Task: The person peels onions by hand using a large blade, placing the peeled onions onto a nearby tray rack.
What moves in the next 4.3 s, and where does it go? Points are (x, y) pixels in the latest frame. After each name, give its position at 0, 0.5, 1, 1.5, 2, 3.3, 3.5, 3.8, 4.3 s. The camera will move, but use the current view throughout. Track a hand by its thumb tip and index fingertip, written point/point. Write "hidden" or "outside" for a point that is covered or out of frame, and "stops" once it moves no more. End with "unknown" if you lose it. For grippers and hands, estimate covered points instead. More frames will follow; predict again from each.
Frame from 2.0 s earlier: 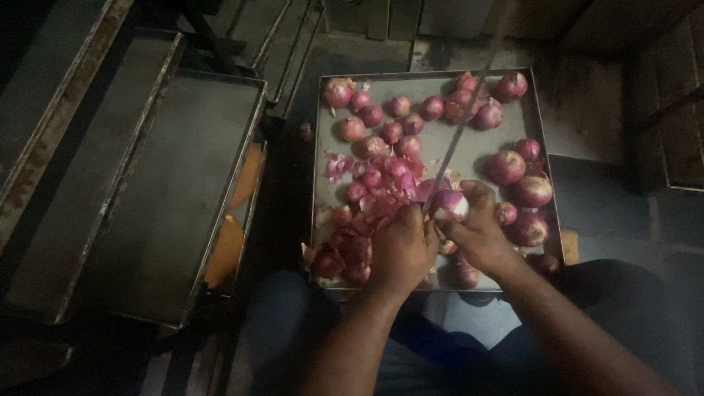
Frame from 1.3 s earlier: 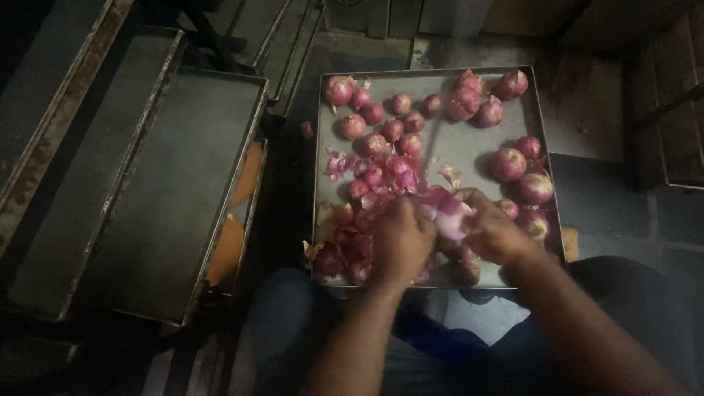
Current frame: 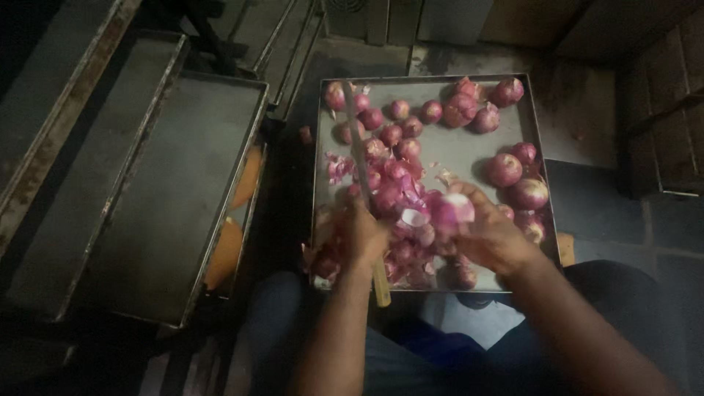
long knife with wooden handle: (364, 187) (419, 173) (425, 162) (416, 161) (432, 162) (432, 163) (431, 163) (381, 161) (401, 172)
left hand: (395, 208)/(377, 186) (418, 212)/(413, 208) (430, 226)/(415, 214) (425, 222)/(409, 212) (433, 231)/(418, 216) (435, 232)/(419, 216) (435, 231)/(418, 217) (409, 220)/(388, 212) (431, 212)/(410, 204)
right hand: (458, 231)/(450, 191) (454, 219)/(447, 190) (441, 225)/(442, 197) (442, 233)/(440, 199) (440, 233)/(440, 200) (441, 226)/(444, 196) (439, 228)/(443, 197) (463, 236)/(450, 200) (450, 217)/(443, 202)

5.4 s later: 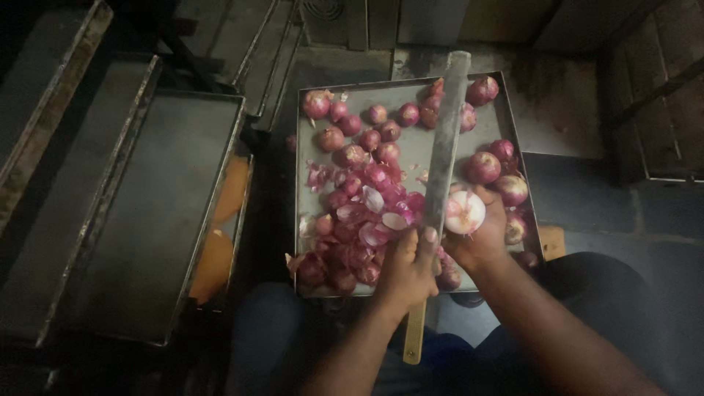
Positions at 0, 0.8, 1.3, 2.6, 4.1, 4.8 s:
long knife with wooden handle: (436, 198) (462, 219) hidden (394, 191) (458, 225) (430, 189)
red onion, pale pink inside: (463, 212) (436, 219) (403, 191) (137, 186) stops
large purple-red onion: (483, 167) (483, 167) (483, 167) (471, 171) (476, 210) (438, 219)
left hand: (434, 231)/(438, 247) (459, 245)/(457, 262) (358, 237)/(349, 224) (393, 227)/(398, 232) (454, 259)/(452, 260) (454, 243)/(430, 233)
right hand: (482, 183)/(452, 192) (462, 195)/(441, 202) (401, 208)/(415, 169) (455, 181)/(460, 169) (483, 190)/(452, 192) (452, 202)/(427, 205)

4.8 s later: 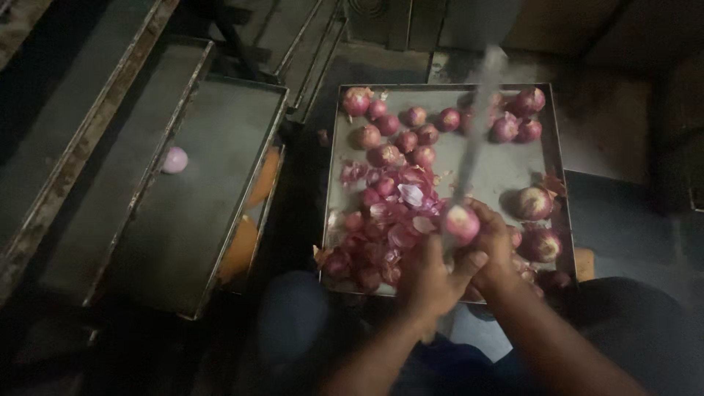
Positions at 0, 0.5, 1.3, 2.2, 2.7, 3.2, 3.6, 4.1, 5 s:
long knife with wooden handle: (460, 192) (406, 162) (413, 182) (424, 208) (435, 208) (422, 202) (416, 179) (431, 178) (433, 206)
large purple-red onion: (462, 224) (482, 213) (449, 220) (463, 204) (466, 201) (473, 200) (455, 222) (449, 235) (453, 208)
left hand: (478, 249)/(453, 237) (439, 228)/(415, 215) (428, 219)/(413, 218) (429, 247)/(429, 241) (437, 252)/(430, 240) (425, 236)/(426, 241) (416, 219)/(409, 222) (424, 224)/(415, 226) (432, 247)/(422, 235)
right hand: (479, 209)/(453, 209) (476, 213)/(467, 202) (456, 227)/(445, 206) (463, 218)/(476, 188) (474, 206)/(479, 193) (470, 211)/(477, 180) (463, 235)/(455, 205) (454, 249)/(443, 207) (448, 222)/(463, 189)

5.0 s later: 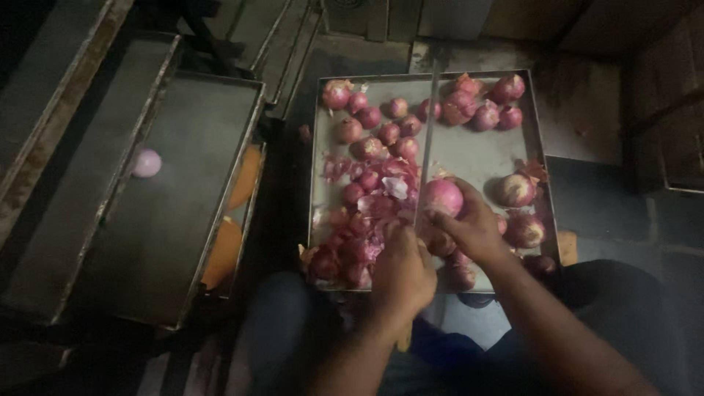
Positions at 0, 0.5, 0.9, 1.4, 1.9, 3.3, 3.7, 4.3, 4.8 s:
long knife with wooden handle: (421, 198) (424, 223) (400, 182) (386, 180) (431, 183) (380, 184) (354, 186) (381, 186) (358, 175)
large purple-red onion: (442, 199) (450, 196) (437, 224) (436, 220) (434, 210) (431, 221) (441, 220) (435, 220) (444, 218)
left hand: (422, 240)/(412, 228) (423, 243)/(425, 243) (404, 216)/(399, 215) (393, 210)/(391, 209) (416, 225)/(406, 216) (390, 209)/(389, 213) (387, 209)/(365, 197) (392, 211)/(391, 215) (380, 209)/(361, 198)
right hand: (437, 214)/(451, 179) (446, 217)/(446, 184) (449, 237)/(431, 198) (444, 231)/(435, 196) (433, 227)/(429, 199) (444, 233)/(426, 198) (462, 224)/(428, 198) (448, 232)/(428, 197) (462, 230)/(432, 192)

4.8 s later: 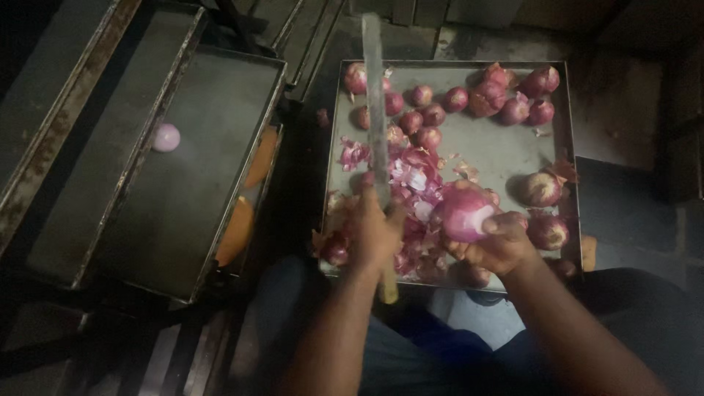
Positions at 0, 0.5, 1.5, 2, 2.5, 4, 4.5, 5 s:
long knife with wooden handle: (381, 163) (429, 156) (398, 179) (438, 158) (474, 180) (463, 203) (455, 213) (441, 190)
large purple-red onion: (468, 215) (453, 211) (449, 206) (469, 224) (464, 208) (492, 209) (470, 214) (467, 196)
left hand: (400, 200)/(381, 187) (430, 222)/(415, 206) (429, 203)/(414, 198) (443, 215)/(426, 203) (449, 227)/(442, 215) (457, 234)/(452, 239) (452, 236)/(443, 225) (439, 231)/(427, 229)
right hand: (486, 228)/(457, 186) (448, 231)/(454, 187) (462, 208)/(442, 188) (485, 238)/(466, 192) (463, 224)/(467, 187) (515, 191)/(486, 182) (493, 183)/(461, 193) (491, 179)/(460, 172)

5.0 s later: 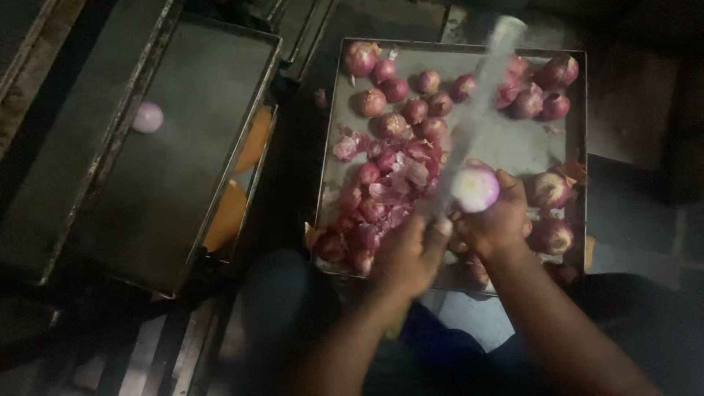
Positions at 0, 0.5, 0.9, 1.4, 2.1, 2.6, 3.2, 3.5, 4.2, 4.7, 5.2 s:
long knife with wooden handle: (449, 181) (436, 177) (418, 178) (415, 152) (406, 193) (424, 183) (413, 194) (447, 183) (502, 184) (498, 181) (517, 221)
large purple-red onion: (474, 188) (465, 192) (456, 190) (363, 171) (139, 159) stops
large red onion with yellowish end: (551, 190) (551, 190) (551, 190) (551, 190) (551, 190) (524, 188) (523, 196) (525, 200) (543, 165) (527, 187) (544, 190)
left hand: (445, 225)/(431, 222) (438, 219)/(436, 218) (428, 201)/(426, 204) (421, 207)/(412, 195) (418, 211)/(411, 188) (427, 215)/(422, 217) (419, 216)/(420, 205) (438, 215)/(442, 223) (489, 232)/(483, 239) (496, 231)/(484, 240) (515, 257)/(512, 260)
right hand: (501, 171)/(469, 162) (492, 180)/(457, 179) (474, 189)/(448, 184) (367, 165)/(351, 162) (544, 209)/(536, 205) (507, 213)/(514, 179) (500, 200)/(515, 162) (538, 189)/(511, 164) (552, 154)/(519, 150) (543, 163)/(513, 168) (556, 158)/(508, 164)

